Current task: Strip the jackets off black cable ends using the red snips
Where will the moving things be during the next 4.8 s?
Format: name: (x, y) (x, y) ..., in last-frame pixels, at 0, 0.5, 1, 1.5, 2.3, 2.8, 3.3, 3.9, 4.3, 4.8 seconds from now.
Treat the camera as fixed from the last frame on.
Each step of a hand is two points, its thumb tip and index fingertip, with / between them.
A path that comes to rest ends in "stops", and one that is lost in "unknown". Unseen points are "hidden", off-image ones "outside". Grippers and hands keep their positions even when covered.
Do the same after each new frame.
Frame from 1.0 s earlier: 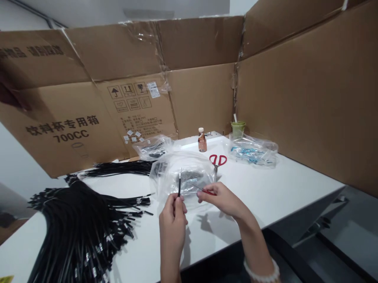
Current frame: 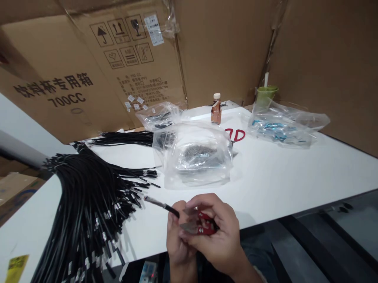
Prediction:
black cable: (171, 210) (165, 225) (185, 211) (195, 226) (192, 223) (188, 217) (189, 213) (190, 209) (192, 199) (192, 195)
red snips: (200, 224) (191, 233) (210, 211) (208, 224) (203, 219) (199, 216) (198, 212) (197, 196) (202, 185) (205, 181)
left hand: (171, 215)/(183, 225) (162, 219)/(181, 231) (178, 206)/(189, 227) (196, 213)/(203, 221) (196, 214)/(204, 227) (192, 222)/(200, 227) (191, 215)/(201, 222) (184, 208)/(191, 232) (187, 202)/(198, 223) (190, 200)/(198, 222)
right hand: (172, 239)/(186, 209) (163, 254)/(179, 222) (187, 229)/(195, 203) (190, 239)/(184, 222) (192, 229)/(189, 216) (191, 232)/(198, 222) (191, 223)/(200, 218) (192, 203)/(206, 199) (197, 193)/(214, 194) (199, 188)/(217, 190)

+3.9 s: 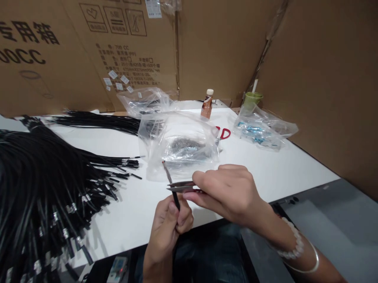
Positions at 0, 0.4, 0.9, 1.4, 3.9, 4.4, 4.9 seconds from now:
black cable: (177, 201) (179, 191) (180, 188) (182, 180) (149, 232) (174, 173) (183, 175)
red snips: (188, 187) (194, 177) (197, 173) (197, 164) (197, 143) (193, 146) (194, 144)
left hand: (172, 200)/(175, 226) (175, 194)/(183, 216) (179, 192)/(183, 215) (182, 185)/(183, 209) (156, 199)/(165, 200) (177, 177)/(180, 195) (185, 180)/(179, 200)
right hand: (184, 194)/(195, 191) (189, 184)/(205, 186) (192, 179)/(208, 182) (194, 169)/(211, 174) (190, 146)/(196, 147) (180, 154)/(176, 154) (183, 156)/(181, 161)

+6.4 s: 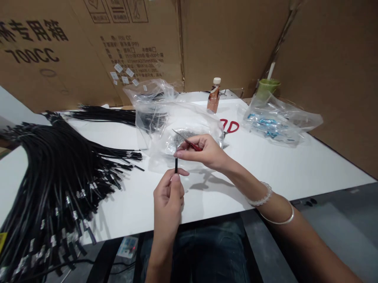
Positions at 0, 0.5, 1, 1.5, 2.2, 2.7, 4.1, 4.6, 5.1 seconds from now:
black cable: (176, 167) (179, 169) (173, 170) (157, 168) (160, 168) (160, 169) (167, 153) (177, 130) (177, 124)
red snips: (189, 142) (191, 144) (201, 123) (182, 156) (180, 158) (180, 155) (189, 147) (197, 129) (202, 130)
left hand: (179, 172)/(186, 176) (180, 174)/(187, 185) (174, 175)/(183, 186) (161, 173)/(171, 169) (163, 173)/(174, 173) (162, 175)/(171, 170) (165, 160)/(165, 153) (175, 135)/(177, 140) (170, 131)/(177, 137)
right hand: (173, 161)/(177, 156) (175, 161)/(178, 157) (187, 134)/(189, 137) (172, 168)/(183, 167) (171, 169)/(186, 170) (173, 162)/(185, 167) (178, 149)/(192, 158) (192, 129)/(199, 138) (192, 121)/(195, 138)

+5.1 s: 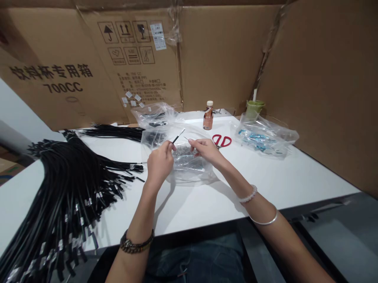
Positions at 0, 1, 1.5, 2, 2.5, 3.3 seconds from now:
black cable: (175, 141) (178, 143) (181, 146) (183, 150) (182, 149) (178, 145)
left hand: (170, 146)/(175, 151) (173, 147)/(177, 155) (176, 151)/(180, 154) (180, 153)/(181, 154) (177, 152)/(182, 155) (172, 149)/(173, 150)
right hand: (187, 139)/(191, 152) (186, 143)/(192, 154) (191, 134)/(193, 145) (190, 143)/(194, 147) (189, 146)/(195, 149) (197, 145)/(188, 147)

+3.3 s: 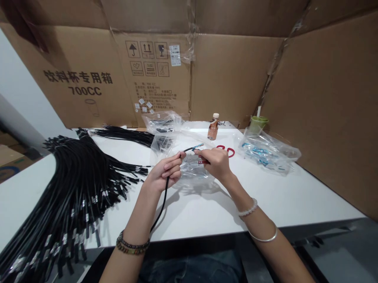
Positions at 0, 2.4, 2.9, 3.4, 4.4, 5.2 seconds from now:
black cable: (186, 151) (167, 184) (210, 191) (208, 196) (211, 202) (213, 203)
red snips: (203, 159) (264, 140) (234, 177) (219, 174) (250, 187) (246, 177)
left hand: (180, 154)/(181, 156) (169, 188)/(173, 185) unknown
right hand: (203, 153)/(195, 154) (255, 133)/(254, 141) (217, 180)/(214, 186) (214, 179)/(211, 191) (223, 183)/(223, 182) (223, 177)/(219, 182)

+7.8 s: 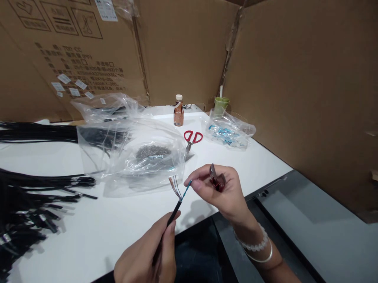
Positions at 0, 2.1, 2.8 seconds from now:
black cable: (174, 213) (179, 225) (176, 226)
red snips: (217, 179) (218, 189) (213, 179)
left hand: (169, 224)/(174, 215) (174, 226)/(164, 272) (177, 228)/(149, 268)
right hand: (186, 185)/(185, 188) (185, 202)/(185, 200) (186, 189)/(180, 195)

